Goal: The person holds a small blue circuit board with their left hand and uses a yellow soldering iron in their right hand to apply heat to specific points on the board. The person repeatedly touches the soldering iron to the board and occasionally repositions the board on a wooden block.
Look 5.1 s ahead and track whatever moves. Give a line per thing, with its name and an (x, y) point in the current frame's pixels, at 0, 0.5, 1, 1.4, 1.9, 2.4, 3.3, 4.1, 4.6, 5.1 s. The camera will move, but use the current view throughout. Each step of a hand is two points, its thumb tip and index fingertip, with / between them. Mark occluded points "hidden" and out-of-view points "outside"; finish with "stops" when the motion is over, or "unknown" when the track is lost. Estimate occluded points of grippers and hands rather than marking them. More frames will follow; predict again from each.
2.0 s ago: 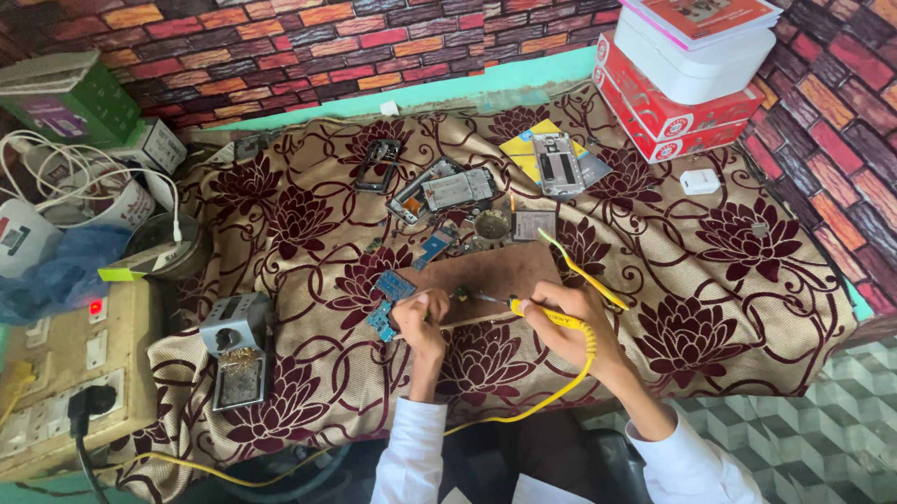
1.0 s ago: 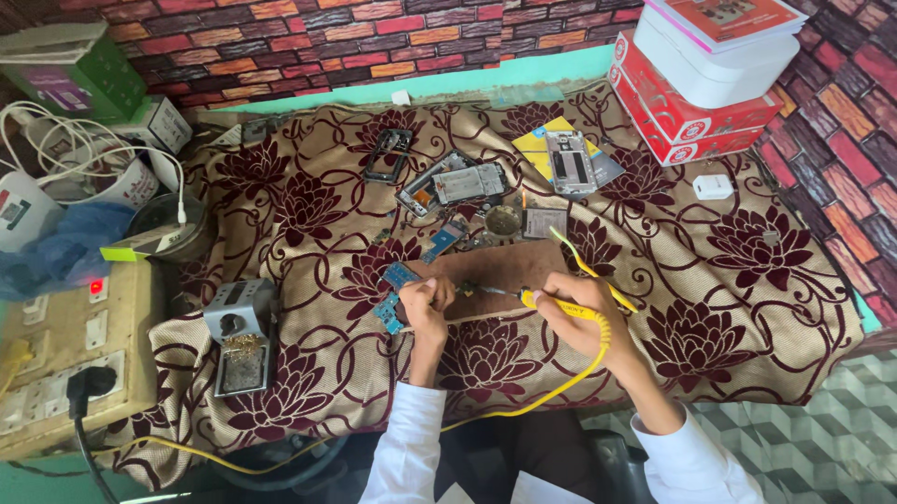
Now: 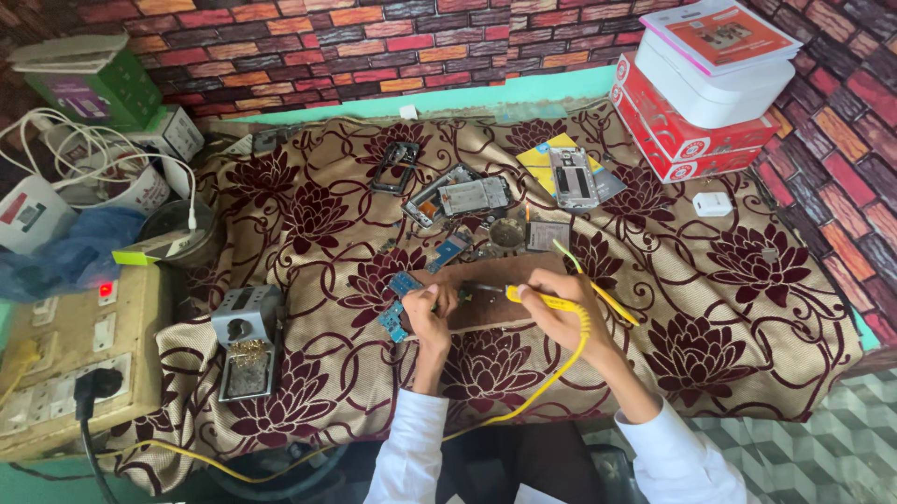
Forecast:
yellow soldering iron: (531, 297) (547, 310) (544, 311) (547, 333) (542, 329) (540, 330) (540, 329) (529, 337) (516, 362) (506, 366)
right hand: (524, 291)/(536, 300) (542, 304)/(553, 311) (538, 307)/(549, 314) (543, 327)/(551, 335) (536, 324)/(549, 335) (532, 324)/(547, 335) (532, 325)/(542, 334) (524, 327)/(535, 340) (509, 363)/(523, 373) (500, 365)/(506, 365)

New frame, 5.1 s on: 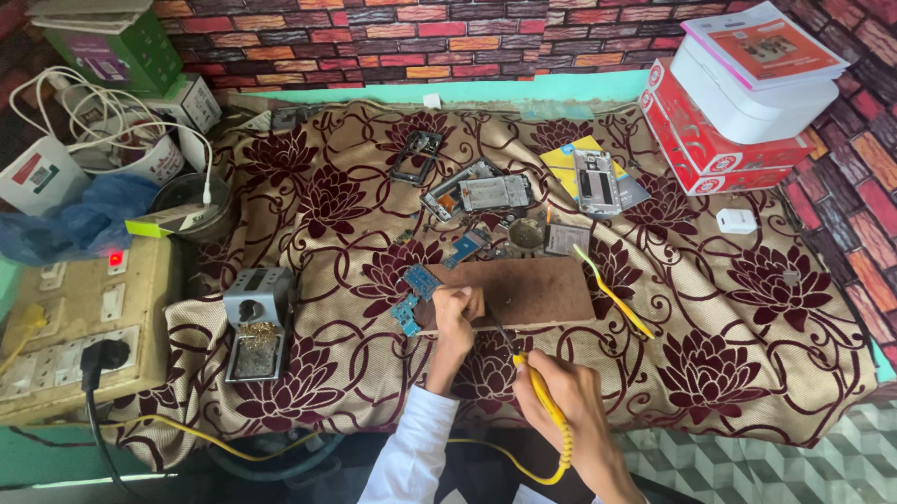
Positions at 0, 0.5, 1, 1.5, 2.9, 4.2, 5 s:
yellow soldering iron: (528, 371) (504, 382) (528, 375) (523, 378) (520, 374) (531, 363) (539, 325)
right hand: (522, 370)/(528, 370) (497, 388)/(501, 381) (528, 365)/(539, 391) (522, 371)/(532, 395) (516, 369)/(529, 390) (524, 370)/(526, 352) (530, 322)/(546, 330)

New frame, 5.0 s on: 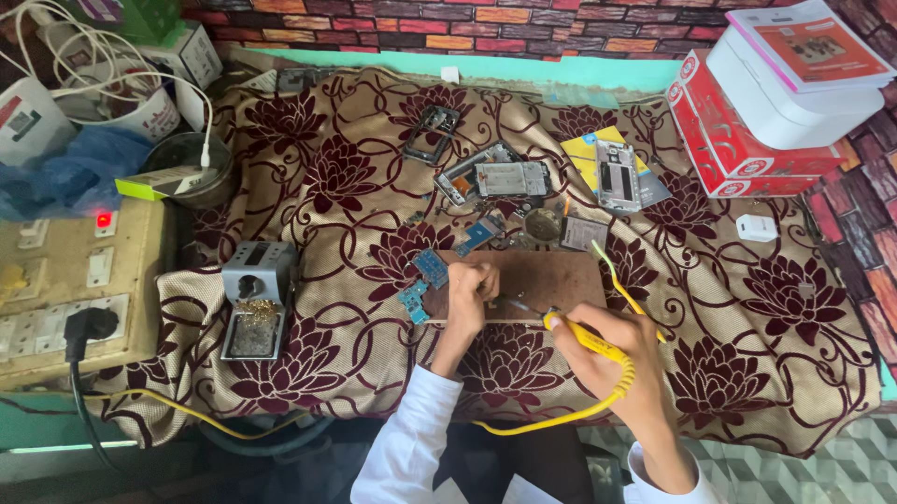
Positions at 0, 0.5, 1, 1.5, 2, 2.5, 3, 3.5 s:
yellow soldering iron: (565, 326) (568, 333) (568, 333) (573, 328) (557, 319) (591, 325) (610, 268) (290, 306)
left hand: (481, 265)/(475, 296) (482, 263)/(475, 294) (482, 267)/(473, 296) (483, 266)/(474, 297) (483, 267)/(480, 301) (486, 269)/(475, 299) (485, 273)/(478, 301) (490, 290)/(490, 298)
right hand: (556, 323)/(571, 332) (558, 329)/(572, 339) (558, 328)/(569, 337) (563, 332)/(573, 334) (548, 323)/(563, 332) (586, 328)/(591, 324) (600, 265)/(603, 262) (267, 314)/(282, 305)

